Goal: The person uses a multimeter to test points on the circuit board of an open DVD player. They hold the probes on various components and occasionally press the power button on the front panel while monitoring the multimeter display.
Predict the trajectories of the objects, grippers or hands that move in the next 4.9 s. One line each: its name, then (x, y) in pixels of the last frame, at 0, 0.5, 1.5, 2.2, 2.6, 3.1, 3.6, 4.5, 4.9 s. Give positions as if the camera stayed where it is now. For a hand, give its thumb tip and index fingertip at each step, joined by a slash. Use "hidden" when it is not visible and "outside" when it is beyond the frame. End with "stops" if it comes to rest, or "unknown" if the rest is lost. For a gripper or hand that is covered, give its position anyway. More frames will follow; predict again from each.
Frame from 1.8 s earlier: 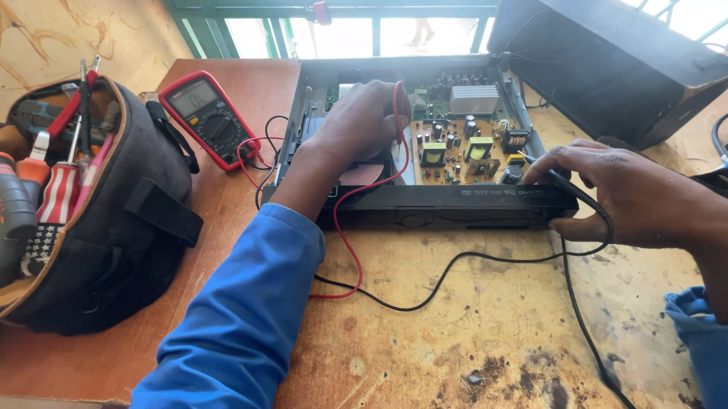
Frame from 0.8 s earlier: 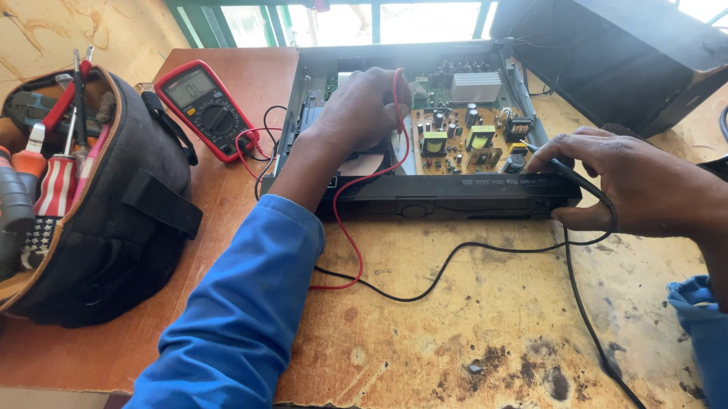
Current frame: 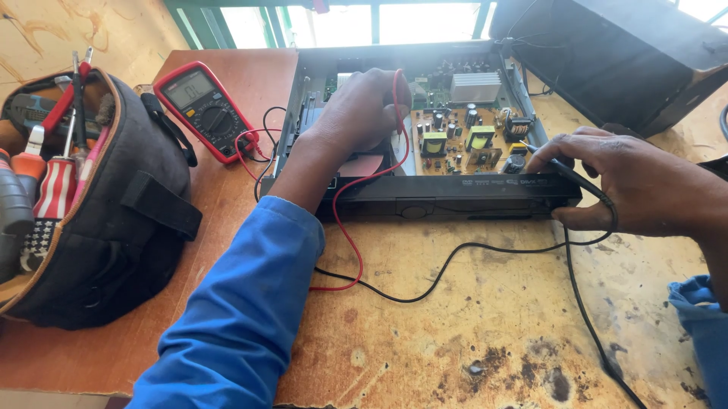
black multimeter probe: (559, 166) (559, 166) (559, 166) (558, 166) (559, 166) (558, 166) (557, 166) (556, 164) (550, 149)
right hand: (556, 222)/(532, 176) (555, 222)/(530, 174) (558, 223)/(532, 175) (556, 224)/(529, 175) (557, 223)/(531, 176) (557, 223)/(531, 175) (556, 223)/(530, 176) (554, 226)/(527, 174) (555, 226)/(524, 156)

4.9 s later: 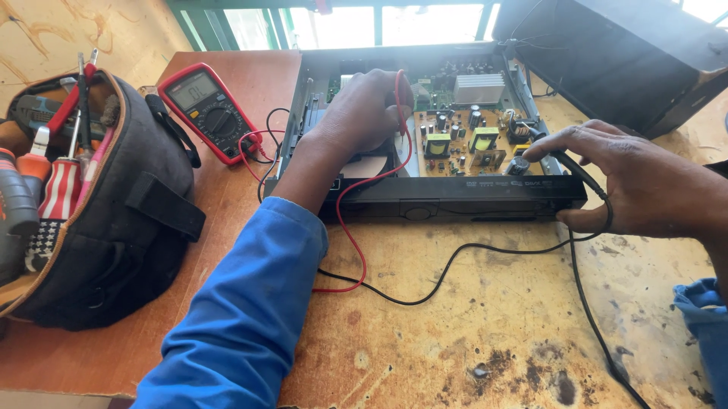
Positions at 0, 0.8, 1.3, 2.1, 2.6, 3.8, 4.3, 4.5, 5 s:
left hand: (393, 114)/(401, 122) (392, 115)/(401, 123) (391, 114)/(396, 125) (392, 110)/(398, 126) (391, 110)/(395, 126) (396, 103)/(397, 122) (394, 106)/(396, 124) (398, 98)/(392, 124) (391, 110)/(399, 125)
right hand: (559, 228)/(527, 158) (560, 227)/(532, 170) stops

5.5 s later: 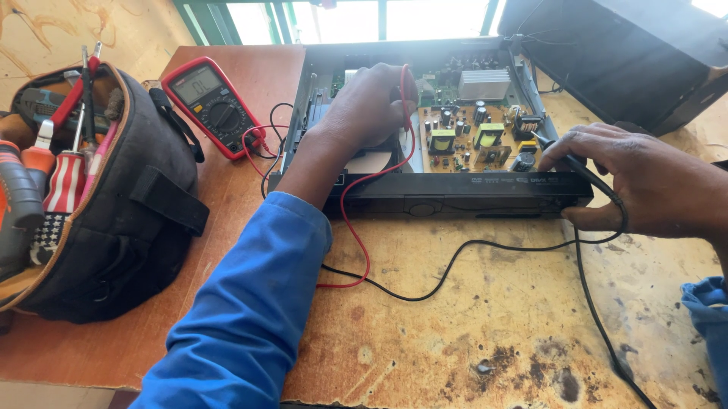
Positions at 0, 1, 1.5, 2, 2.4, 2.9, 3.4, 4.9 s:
black multimeter probe: (565, 157) (568, 157) (600, 129) (452, 92) (436, 101) stops
left hand: (398, 107)/(405, 119) (402, 93)/(400, 122) (403, 97)/(411, 118) (411, 101)/(417, 94) (415, 101)/(421, 86) (408, 106)/(418, 104) (411, 107)/(410, 109) (401, 108)/(413, 106)
right hand: (566, 223)/(543, 170) (568, 223)/(543, 170) (579, 129)/(542, 125) (425, 101)/(425, 110) (413, 106)/(415, 119) (405, 107)/(422, 136) (403, 104)/(423, 131) (416, 107)/(414, 123)

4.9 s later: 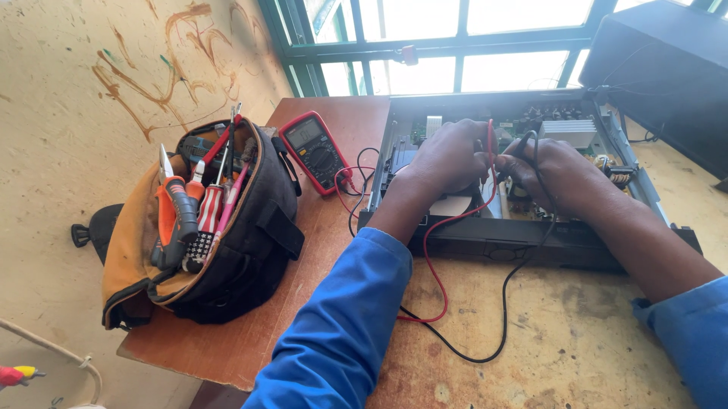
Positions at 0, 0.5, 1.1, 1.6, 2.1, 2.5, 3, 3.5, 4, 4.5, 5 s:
left hand: (482, 159)/(495, 157) (490, 159)/(494, 161) (506, 163)/(487, 168) (489, 151)/(480, 168) (491, 164)/(495, 161) (493, 165)/(493, 161) (495, 164)/(494, 161) stops

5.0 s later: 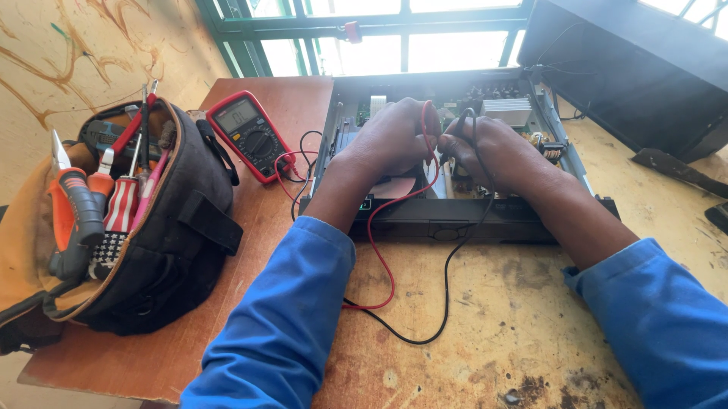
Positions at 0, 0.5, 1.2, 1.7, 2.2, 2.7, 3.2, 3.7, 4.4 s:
black multimeter probe: (456, 126) (456, 126) (457, 126) (456, 126) (523, 91) (516, 105) stops
left hand: (440, 143)/(438, 138) (440, 146)/(438, 142) (435, 146)/(438, 144) (435, 146)/(437, 142) (420, 133)/(424, 155) (416, 142)/(425, 154) (414, 145)/(425, 154) (425, 123)/(427, 157) (422, 131)/(422, 153)
right hand: (445, 136)/(443, 146) (444, 136)/(443, 147) (444, 135)/(443, 147) (443, 137)/(442, 146) (506, 92)/(506, 98) (504, 104)/(504, 104) (501, 104)/(498, 100) stops

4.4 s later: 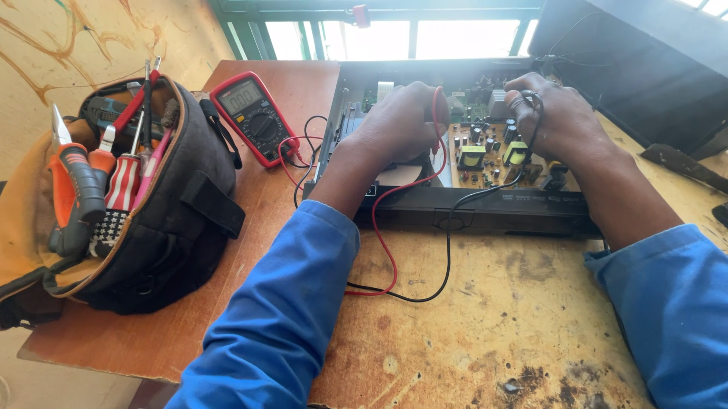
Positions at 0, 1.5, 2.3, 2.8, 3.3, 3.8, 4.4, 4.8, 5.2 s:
left hand: (431, 117)/(431, 140) (424, 132)/(431, 141) (425, 133)/(434, 141) (424, 133)/(437, 141) (437, 106)/(439, 143) (427, 127)/(437, 143) (427, 128)/(436, 145) (436, 111)/(436, 142) (433, 115)/(434, 141)

